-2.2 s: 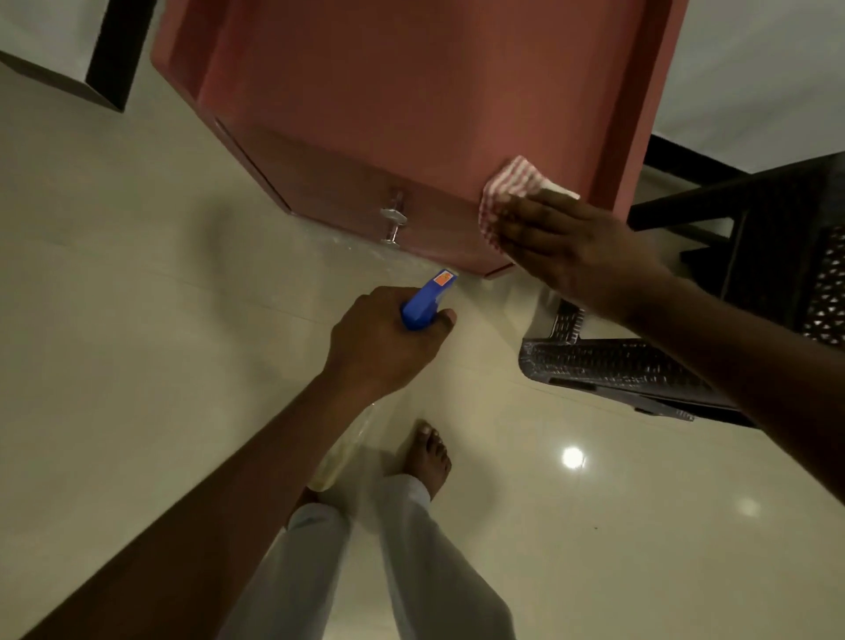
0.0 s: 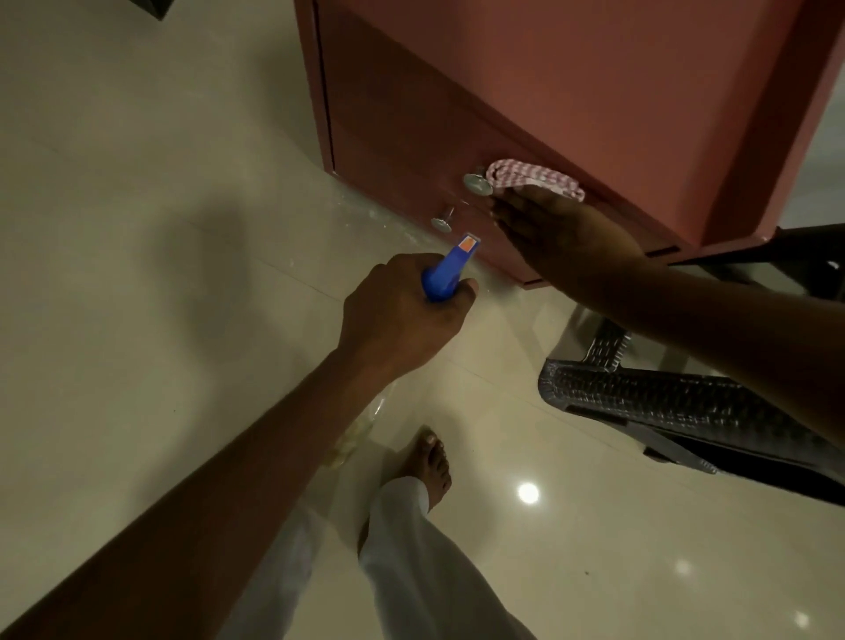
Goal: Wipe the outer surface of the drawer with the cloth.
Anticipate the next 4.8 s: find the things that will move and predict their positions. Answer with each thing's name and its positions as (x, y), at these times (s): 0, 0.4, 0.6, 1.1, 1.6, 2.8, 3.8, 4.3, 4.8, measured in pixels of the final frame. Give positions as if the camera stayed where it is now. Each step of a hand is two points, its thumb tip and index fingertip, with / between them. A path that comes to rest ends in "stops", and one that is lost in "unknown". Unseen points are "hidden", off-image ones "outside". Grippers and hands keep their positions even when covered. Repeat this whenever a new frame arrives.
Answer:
red and white checkered cloth: hidden (566, 232) (531, 195) (552, 224) (609, 266) (420, 129) (539, 211) (495, 170) (488, 172)
clear spray bottle with blue nozzle: (395, 356) (396, 350) (393, 330) (396, 282) (411, 282) (343, 267) (348, 282) (365, 290) (360, 287)
left hand: (476, 274)/(451, 299) (477, 275)/(450, 299) (471, 265)/(440, 293) (468, 260)/(436, 265) (494, 257)/(455, 264) (421, 210)/(402, 227) (431, 239)/(407, 251) (450, 244)/(429, 255) (443, 239)/(425, 247)

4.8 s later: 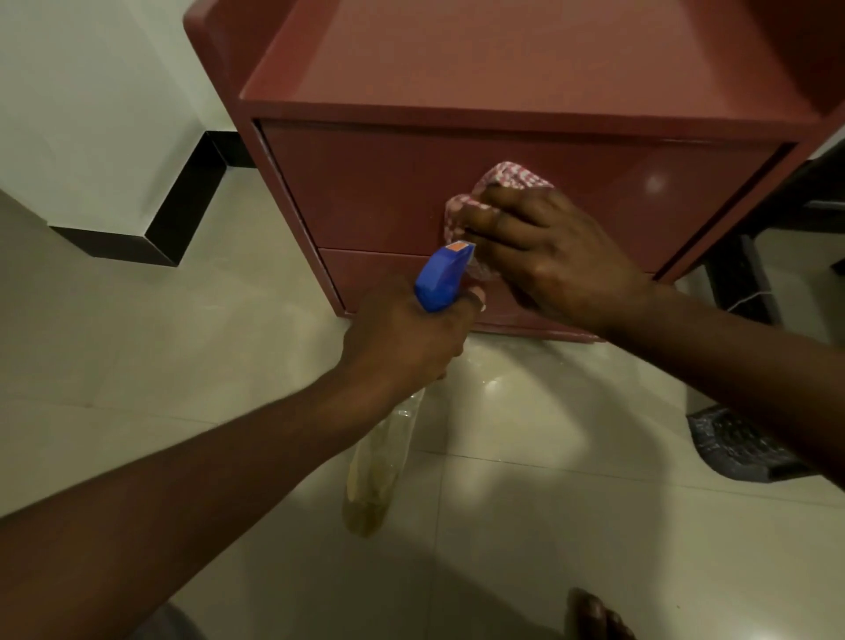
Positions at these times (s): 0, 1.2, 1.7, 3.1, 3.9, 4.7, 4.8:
red and white checkered cloth: (492, 202) (370, 192) (376, 247) (287, 170) (206, 72) (355, 241) (375, 267)
clear spray bottle with blue nozzle: (401, 392) (324, 391) (294, 392) (266, 377) (278, 364) (282, 421) (281, 426)
left hand: (478, 283)/(461, 308) (363, 275)/(352, 297) (329, 272)/(320, 290) (289, 250)/(284, 283) (288, 240)/(285, 256) (320, 298)/(312, 328) (323, 304)/(314, 332)
right hand: (503, 246)/(469, 225) (386, 227)/(344, 177) (395, 289)/(338, 266) (302, 216)/(243, 174) (268, 130)/(210, 46) (384, 287)/(344, 271) (416, 300)/(373, 291)

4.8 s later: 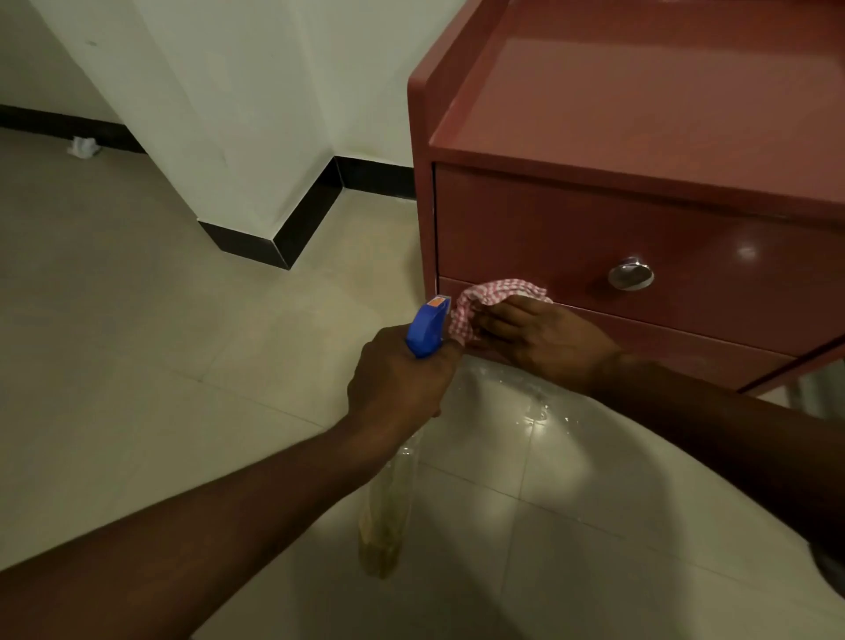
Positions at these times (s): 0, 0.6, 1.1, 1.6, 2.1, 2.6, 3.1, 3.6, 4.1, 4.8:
red and white checkered cloth: (487, 301) (460, 297) (471, 273) (478, 278) (467, 303) (475, 196) (482, 316) (470, 307) (471, 327) (455, 319)
clear spray bottle with blue nozzle: (401, 439) (398, 448) (402, 439) (413, 438) (409, 430) (414, 421) (402, 438) (397, 457) (397, 465) (394, 473)
left hand: (456, 331)/(443, 356) (452, 341)/(443, 359) (454, 338)/(445, 357) (467, 333)/(454, 353) (452, 334)/(444, 349) (454, 325)/(444, 346) (449, 342)/(438, 363) (450, 353)/(439, 368) (455, 371)/(446, 384) (459, 383)/(447, 400)
right hand: (520, 339)/(482, 323) (479, 341)/(436, 320) (475, 329)/(443, 293) (486, 329)/(444, 296) (476, 354)/(438, 330) (471, 238)/(442, 180) (494, 360)/(453, 335) (481, 358)/(444, 322) (489, 368)/(450, 343) (468, 371)/(427, 341)

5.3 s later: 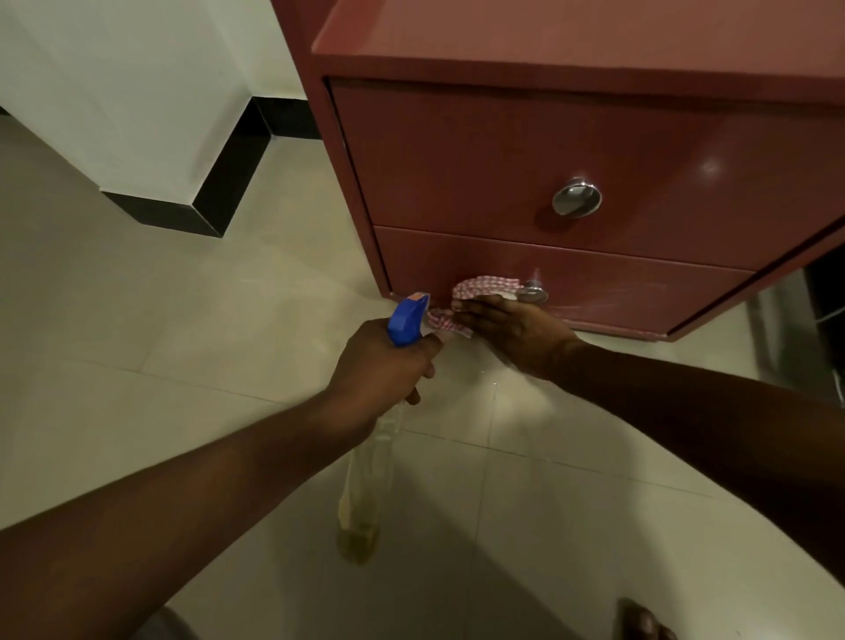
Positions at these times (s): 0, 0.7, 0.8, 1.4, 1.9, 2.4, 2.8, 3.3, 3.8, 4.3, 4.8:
red and white checkered cloth: (475, 293) (484, 285) (485, 284) (584, 314) (589, 308) (643, 308) (581, 296) (684, 323) (690, 316) (741, 298) (665, 233)
clear spray bottle with blue nozzle: (379, 430) (405, 418) (408, 419) (428, 428) (496, 424) (510, 428) (527, 427) (542, 433) (568, 437) (585, 442) (595, 433)
left hand: (441, 329)/(429, 346) (468, 323)/(458, 329) (473, 326)/(466, 335) (507, 335)/(494, 344) (586, 347)/(565, 360) (605, 350)/(585, 363) (622, 350)/(607, 356) (644, 359)/(618, 379) (679, 362)/(644, 378) (701, 364)/(665, 387) (701, 354)/(668, 367)

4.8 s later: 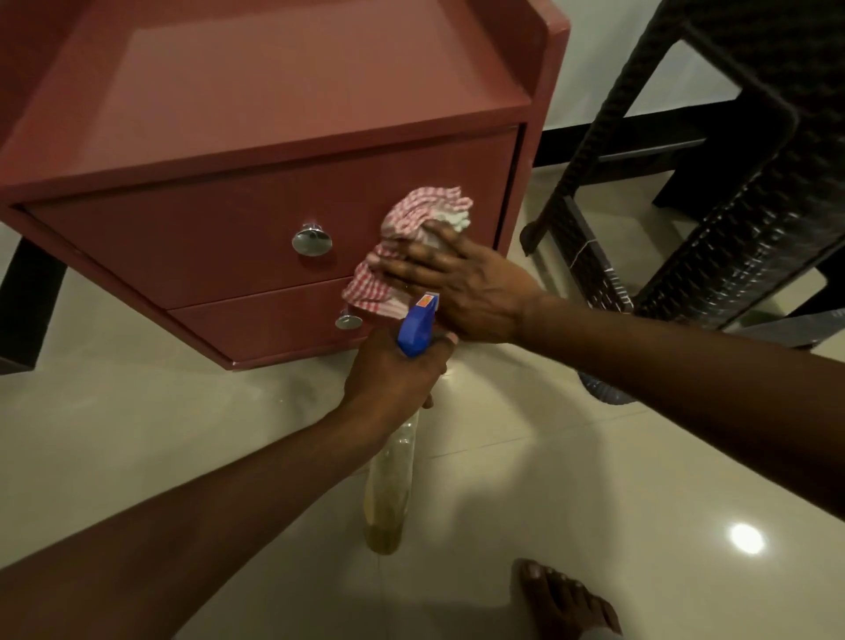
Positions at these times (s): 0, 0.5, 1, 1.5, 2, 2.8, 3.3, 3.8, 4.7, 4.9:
red and white checkered cloth: (409, 244) (514, 198) (437, 147) (419, 242) (369, 271) (383, 305) (325, 288) (382, 350) (364, 321) (372, 316)
clear spray bottle with blue nozzle: (399, 425) (394, 423) (391, 416) (350, 435) (306, 454) (290, 462) (292, 459) (291, 453) (311, 440) (314, 436)
left hand: (450, 331)/(440, 348) (444, 326)/(435, 355) (433, 318)/(427, 345) (396, 340)/(387, 355) (361, 369)/(352, 375) (337, 375)/(332, 387) (338, 369)/(328, 368) (333, 363)/(328, 363) (351, 350)/(349, 354) (353, 351)/(350, 357)
right hand: (431, 304)/(385, 267) (522, 255)/(501, 195) (428, 235)/(401, 153) (445, 273)/(396, 261) (386, 302)/(359, 293) (417, 319)/(389, 318) (330, 331)/(323, 333) (391, 333)/(393, 337) (363, 321)/(369, 321) (375, 312)/(389, 305)

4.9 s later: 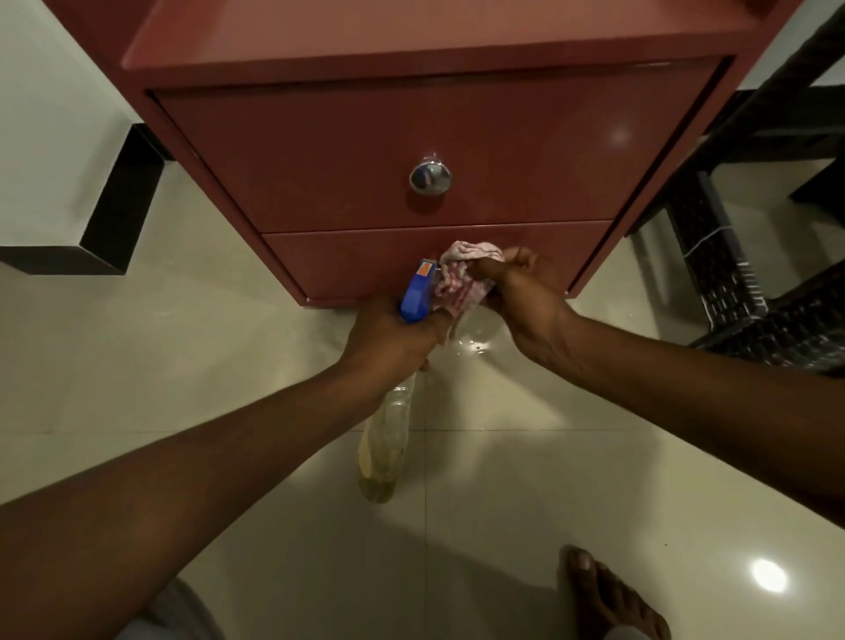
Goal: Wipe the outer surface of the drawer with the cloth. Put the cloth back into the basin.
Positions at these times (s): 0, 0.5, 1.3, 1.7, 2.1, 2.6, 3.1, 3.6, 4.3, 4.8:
red and white checkered cloth: (465, 273) (407, 175) (435, 151) (490, 183) (628, 111) (586, 238) (523, 296) (509, 261) hidden hidden
clear spray bottle with blue nozzle: (395, 385) (395, 387) (390, 333) (404, 337) (437, 336) (450, 337) (447, 326) (404, 269) hidden hidden
left hand: (448, 306)/(441, 311) (447, 304)/(436, 310) (432, 253)/(430, 272) (460, 255)/(435, 288) (493, 255)/(467, 289) (502, 257)/(480, 288) (498, 241)/(475, 273) (423, 176)/(401, 237) unknown
right hand: (469, 269)/(484, 264) (415, 186)/(419, 151) (416, 192)/(397, 179) (499, 212)/(474, 194) (635, 141)/(623, 114) (600, 275)/(574, 257) (544, 297)/(524, 279) (540, 237)/(512, 189) unknown

